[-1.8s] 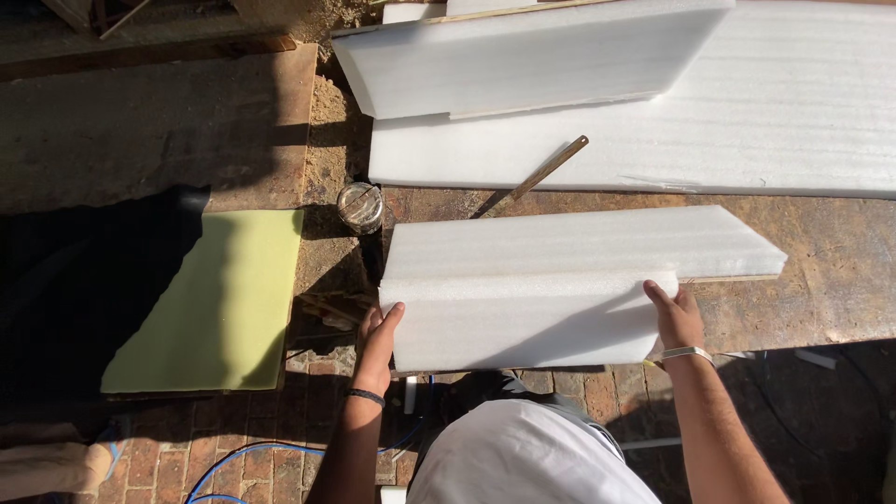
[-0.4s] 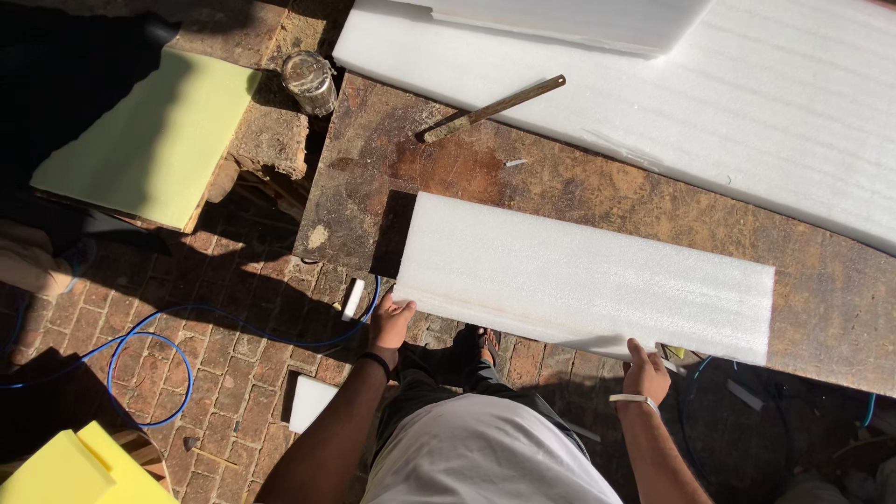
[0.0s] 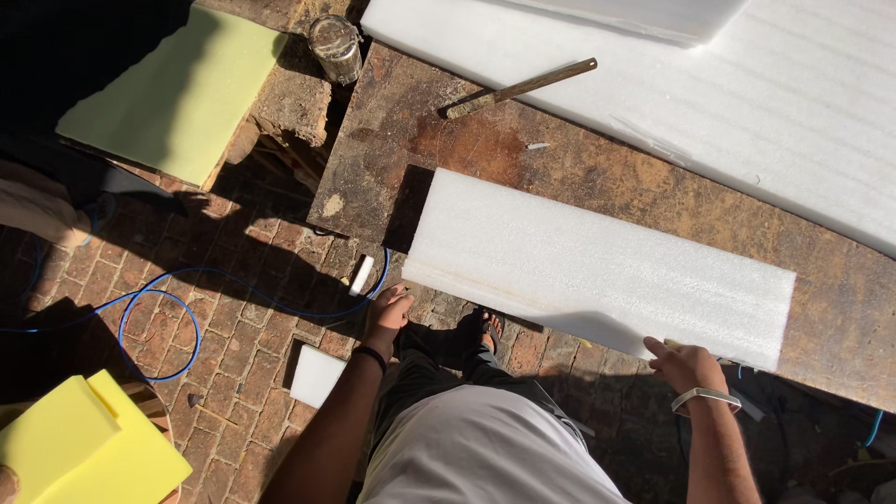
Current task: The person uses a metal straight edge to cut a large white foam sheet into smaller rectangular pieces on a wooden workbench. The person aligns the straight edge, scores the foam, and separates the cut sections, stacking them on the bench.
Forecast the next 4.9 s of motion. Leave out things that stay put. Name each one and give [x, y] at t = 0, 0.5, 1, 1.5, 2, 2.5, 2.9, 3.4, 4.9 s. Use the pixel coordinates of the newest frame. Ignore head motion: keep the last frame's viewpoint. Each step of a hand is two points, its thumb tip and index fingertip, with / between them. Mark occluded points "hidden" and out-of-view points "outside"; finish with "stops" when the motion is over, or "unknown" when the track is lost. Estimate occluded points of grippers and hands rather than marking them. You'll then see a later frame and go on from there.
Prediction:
left hand: [412, 296]/[409, 286] [360, 342]/[366, 331] [255, 466]/[269, 443] outside/[241, 471] outside outside outside outside outside
right hand: [651, 336]/[656, 347] [504, 283]/[507, 287] [312, 413]/[338, 417] [248, 460]/[272, 470] outside outside outside outside outside

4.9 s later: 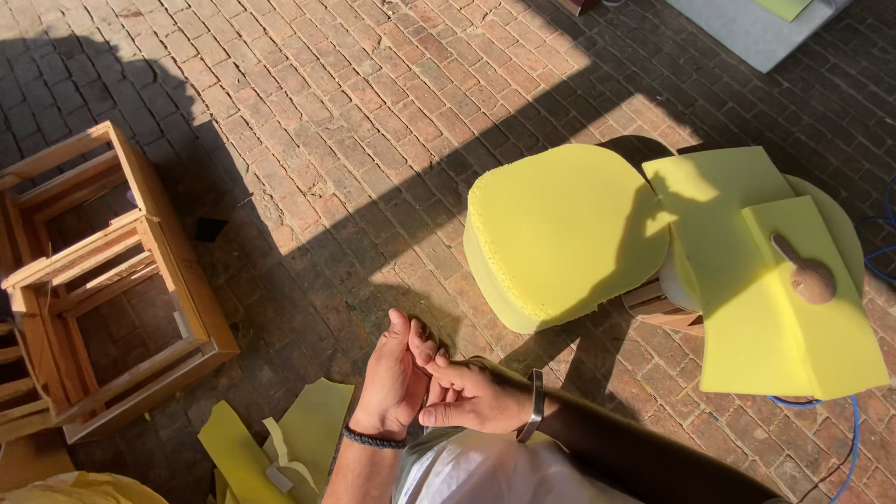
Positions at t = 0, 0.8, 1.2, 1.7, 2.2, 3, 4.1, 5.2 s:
left hand: [392, 309]/[415, 341] outside outside outside outside outside outside outside
right hand: [426, 415]/[418, 367] [374, 40]/[385, 37] outside outside outside outside outside outside

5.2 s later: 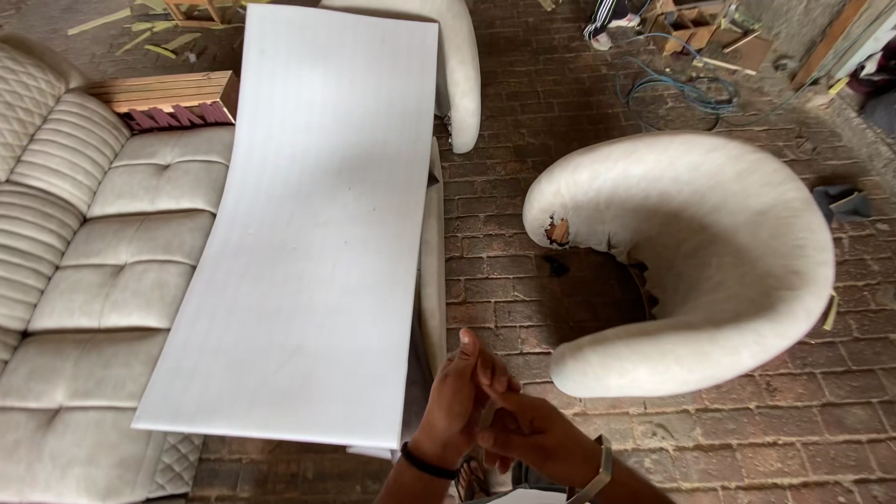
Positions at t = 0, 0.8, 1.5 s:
left hand: [464, 334]/[487, 368] [467, 89]/[469, 92] outside
right hand: [489, 433]/[473, 401] [524, 41]/[520, 40] outside

